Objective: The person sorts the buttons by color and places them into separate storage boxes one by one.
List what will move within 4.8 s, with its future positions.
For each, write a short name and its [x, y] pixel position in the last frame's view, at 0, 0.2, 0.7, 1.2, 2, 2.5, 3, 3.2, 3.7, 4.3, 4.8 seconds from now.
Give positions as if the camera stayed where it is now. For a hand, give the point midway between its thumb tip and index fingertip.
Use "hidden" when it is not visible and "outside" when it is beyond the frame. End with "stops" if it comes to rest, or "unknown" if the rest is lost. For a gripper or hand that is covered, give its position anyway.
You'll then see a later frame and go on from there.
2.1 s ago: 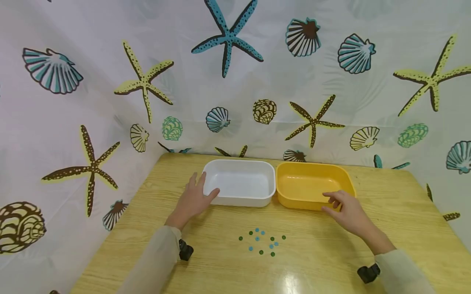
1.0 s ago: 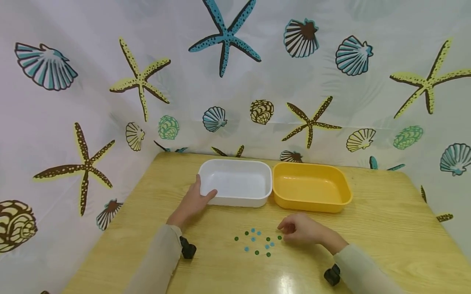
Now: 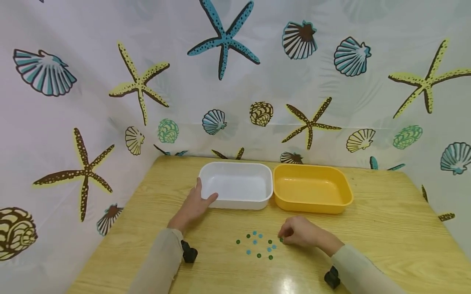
small green button: [281, 239] [281, 240] [282, 240] [276, 220] [267, 196] [265, 190] [263, 185] [263, 184] [262, 183] [260, 194] [260, 194]
right hand: [264, 229] [265, 230] [265, 231] [260, 213] [251, 192] [249, 185] [248, 181] [248, 180] [246, 177] [251, 182] [257, 194]

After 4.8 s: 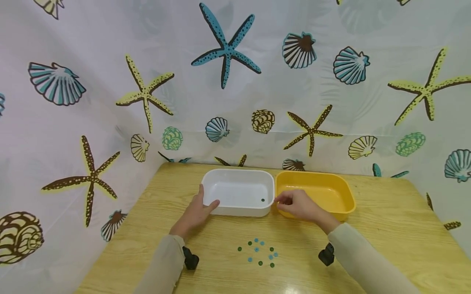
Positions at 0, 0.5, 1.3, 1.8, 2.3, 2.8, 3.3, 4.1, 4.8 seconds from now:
small green button: [272, 249] [272, 249] [272, 249] [272, 249] [272, 248] [274, 239] [273, 222] [270, 196] [264, 191]
right hand: [259, 200] [258, 221] [255, 236] [255, 237] [256, 236] [258, 229] [257, 213] [255, 192] [249, 186]

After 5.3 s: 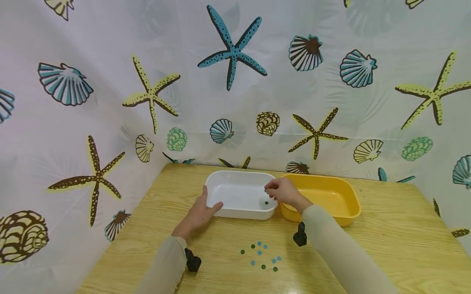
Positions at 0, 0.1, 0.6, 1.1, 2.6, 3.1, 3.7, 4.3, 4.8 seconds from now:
small green button: [266, 190] [265, 190] [261, 200] stops
small green button: [275, 269] [275, 269] [275, 269] [275, 269] [275, 269] [275, 269] [276, 269] [279, 264] [283, 240]
right hand: [250, 186] [250, 186] [248, 184] [253, 188] [262, 253] [260, 257] [260, 256] [265, 252] [267, 229]

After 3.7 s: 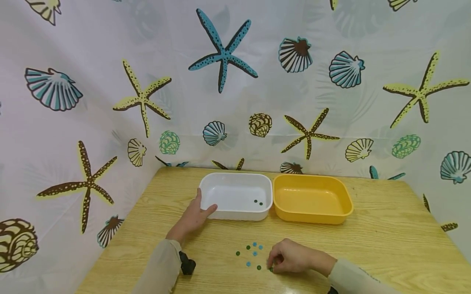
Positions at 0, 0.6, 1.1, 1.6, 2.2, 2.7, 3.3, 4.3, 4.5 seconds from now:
small green button: [271, 269] [274, 264] [277, 240] [278, 219] [273, 208] [267, 201] [263, 196] [255, 206] [255, 206]
right hand: [255, 257] [260, 253] [261, 230] [262, 212] [257, 203] [252, 195] [248, 191] [244, 189] [244, 188]

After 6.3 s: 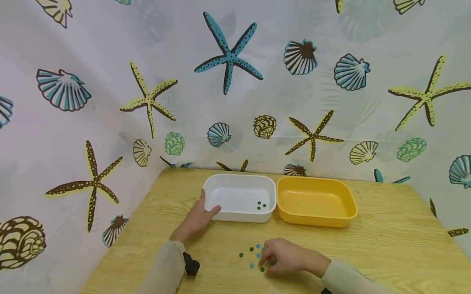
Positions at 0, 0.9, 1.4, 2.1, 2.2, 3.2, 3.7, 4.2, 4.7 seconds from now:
small green button: [262, 270] [262, 269] [260, 270] [267, 248] [268, 244] [273, 195] [271, 190] [270, 188] [268, 196]
right hand: [248, 257] [246, 257] [245, 257] [253, 238] [253, 234] [256, 190] [255, 187] [254, 185] [253, 182]

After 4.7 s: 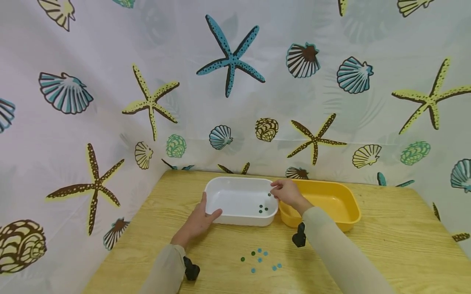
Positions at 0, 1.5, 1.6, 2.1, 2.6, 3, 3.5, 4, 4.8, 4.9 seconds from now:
small green button: [253, 253] [253, 253] [253, 253] [253, 253] [253, 253] [253, 252] [254, 253] [255, 243] [262, 219] [261, 216]
right hand: [255, 185] [248, 229] [247, 232] [242, 240] [239, 241] [240, 242] [240, 242] [242, 232] [247, 212] [248, 209]

